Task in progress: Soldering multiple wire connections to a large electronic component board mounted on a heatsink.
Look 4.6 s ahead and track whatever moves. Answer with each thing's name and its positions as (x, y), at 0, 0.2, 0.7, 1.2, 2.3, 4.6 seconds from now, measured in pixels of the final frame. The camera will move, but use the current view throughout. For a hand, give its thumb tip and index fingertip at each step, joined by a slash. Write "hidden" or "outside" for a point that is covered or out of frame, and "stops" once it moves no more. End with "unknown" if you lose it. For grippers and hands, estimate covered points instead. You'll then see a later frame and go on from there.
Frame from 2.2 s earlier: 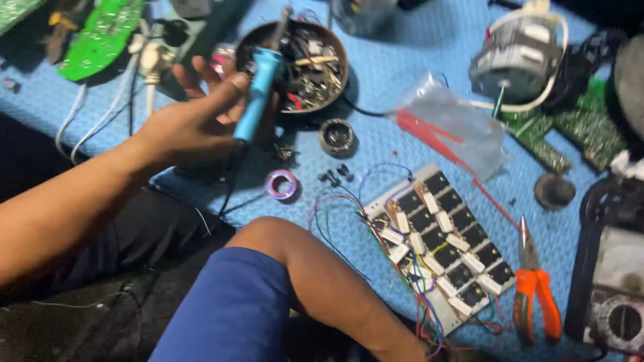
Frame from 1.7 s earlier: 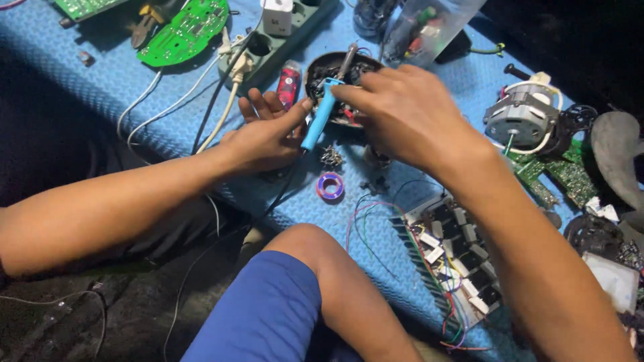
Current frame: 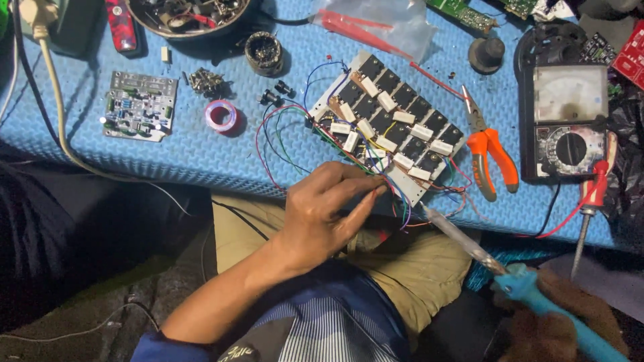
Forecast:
blue soldering iron: hidden (507, 265) (485, 232) (480, 227) (478, 226) (371, 66)
left hand: (378, 191)/(379, 181) (368, 192)/(366, 187) (364, 191)/(364, 185) (364, 190)/(362, 188) (364, 189)/(362, 188) (290, 196)/(312, 141)

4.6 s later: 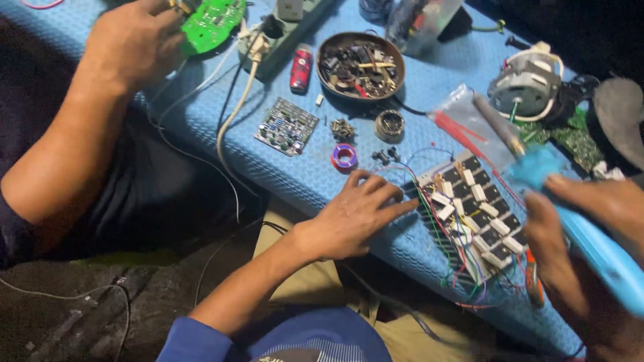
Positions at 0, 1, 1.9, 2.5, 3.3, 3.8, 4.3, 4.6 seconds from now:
blue soldering iron: (543, 173) (348, 76) (369, 68) (369, 68) hidden hidden hidden hidden
left hand: (368, 237)/(415, 201) (285, 183)/(285, 163) (295, 186)/(288, 163) (331, 206)/(335, 200) (438, 238)/(462, 235) (449, 246)/(462, 241) (453, 247)/(462, 243) (458, 243)/(463, 241)
right hand: (519, 193)/(538, 165) (351, 80)/(338, 62) (372, 202)/(376, 209) (383, 335)/(380, 321) (521, 197)/(523, 184) (511, 197)/(515, 186) (513, 196)/(511, 191) (555, 186)/(550, 179)

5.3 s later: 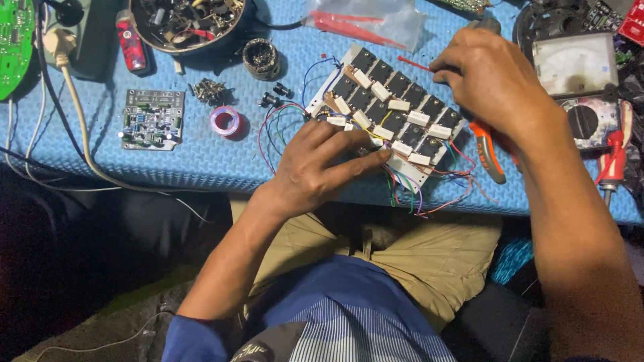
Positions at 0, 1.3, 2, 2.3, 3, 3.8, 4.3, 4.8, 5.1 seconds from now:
red zip tie: (423, 67) hidden (438, 169) (434, 169) (436, 226) (472, 187) (519, 185) (543, 157) (530, 167)
left hand: (366, 161)/(387, 150) (384, 168)/(390, 166) (384, 161)/(396, 163) (386, 164)/(395, 165) (328, 112)/(332, 68) (312, 165)/(312, 117) (377, 179)/(384, 164) (407, 170)/(391, 182) (403, 173)/(401, 176)
right hand: (436, 74)/(435, 69) (488, 84)/(487, 79) (457, 155)/(441, 153) (480, 164)/(445, 158) (410, 214)/(433, 201) (454, 179)/(458, 166) (515, 192)/(519, 190) (539, 174)/(537, 172) (534, 175)/(531, 172)

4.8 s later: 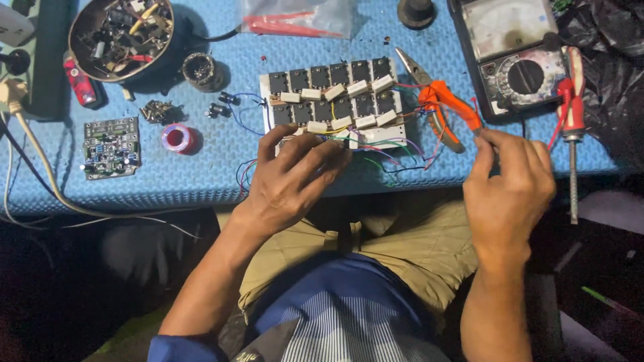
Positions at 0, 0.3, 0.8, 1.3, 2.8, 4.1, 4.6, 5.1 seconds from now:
red zip tie: (477, 119) (468, 131) hidden hidden hidden (391, 190) (384, 165) (370, 156)
left hand: (347, 155)/(332, 169) (340, 159)/(340, 162) (348, 158)/(344, 162) (353, 152)/(354, 152) (368, 136)/(378, 135) (369, 145)/(367, 143) (371, 144)/(375, 143) (374, 147)/(370, 140)
right hand: (488, 136)/(484, 135) (482, 138)/(478, 136) (371, 152)/(372, 140) (390, 140)/(377, 148) (436, 167)/(433, 168) (403, 209)/(402, 202) (391, 176)/(387, 168) (378, 178)/(375, 165)

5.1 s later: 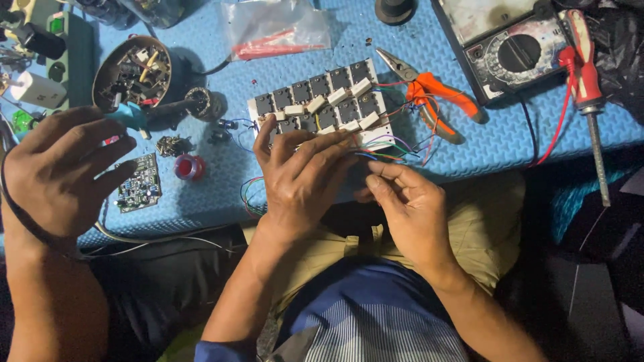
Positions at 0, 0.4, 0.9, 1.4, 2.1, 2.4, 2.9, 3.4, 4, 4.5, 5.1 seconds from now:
red zip tie: (361, 159) (356, 156) (354, 159) (352, 161) (361, 183) (361, 181) (362, 182) (366, 187) (357, 170) (359, 185) (359, 156)
left hand: (355, 152)/(349, 145) (356, 152)/(346, 141) (335, 146)/(341, 129) (342, 142)/(339, 125) (344, 148)/(341, 126) (324, 150)/(336, 125) (330, 166)/(334, 122) (335, 155)/(345, 150) (340, 156)/(350, 150) (340, 153)/(343, 151) (341, 157)/(333, 142)
right hand: (371, 180)/(367, 167) (365, 175)/(364, 164) (364, 173)/(360, 162) (359, 170)/(359, 163) (358, 155)/(358, 168) (356, 155)/(356, 163) (355, 159)/(358, 163) (356, 166)/(358, 166) (356, 179)/(359, 168) (361, 187)/(354, 170) (359, 163)/(366, 155)

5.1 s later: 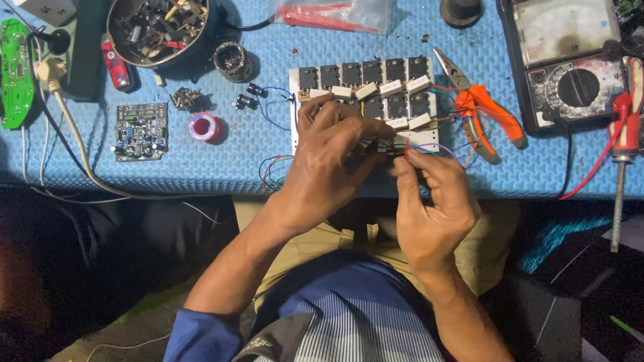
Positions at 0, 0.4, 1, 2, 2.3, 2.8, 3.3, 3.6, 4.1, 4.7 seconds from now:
red zip tie: (404, 154) (396, 152) (393, 151) (400, 151) (400, 151) (400, 151) (400, 150) (403, 139) (397, 136) (390, 134)
left hand: (382, 151)/(384, 133) (386, 150)/(383, 131) (386, 145)/(384, 135) (398, 139)/(390, 140) (405, 143)/(389, 143) (408, 144)/(397, 144) (401, 139)/(410, 136) (398, 134)/(407, 125) (389, 124)/(395, 117) (377, 106)/(397, 88)
right hand: (403, 161)/(413, 154) (402, 164)/(404, 160) (403, 162)/(401, 159) (405, 163)/(404, 159) (410, 162)/(406, 165) (401, 160)/(403, 160) (421, 162)/(424, 167) (405, 140)/(412, 141) (404, 141)/(408, 144) (398, 147)/(401, 147)

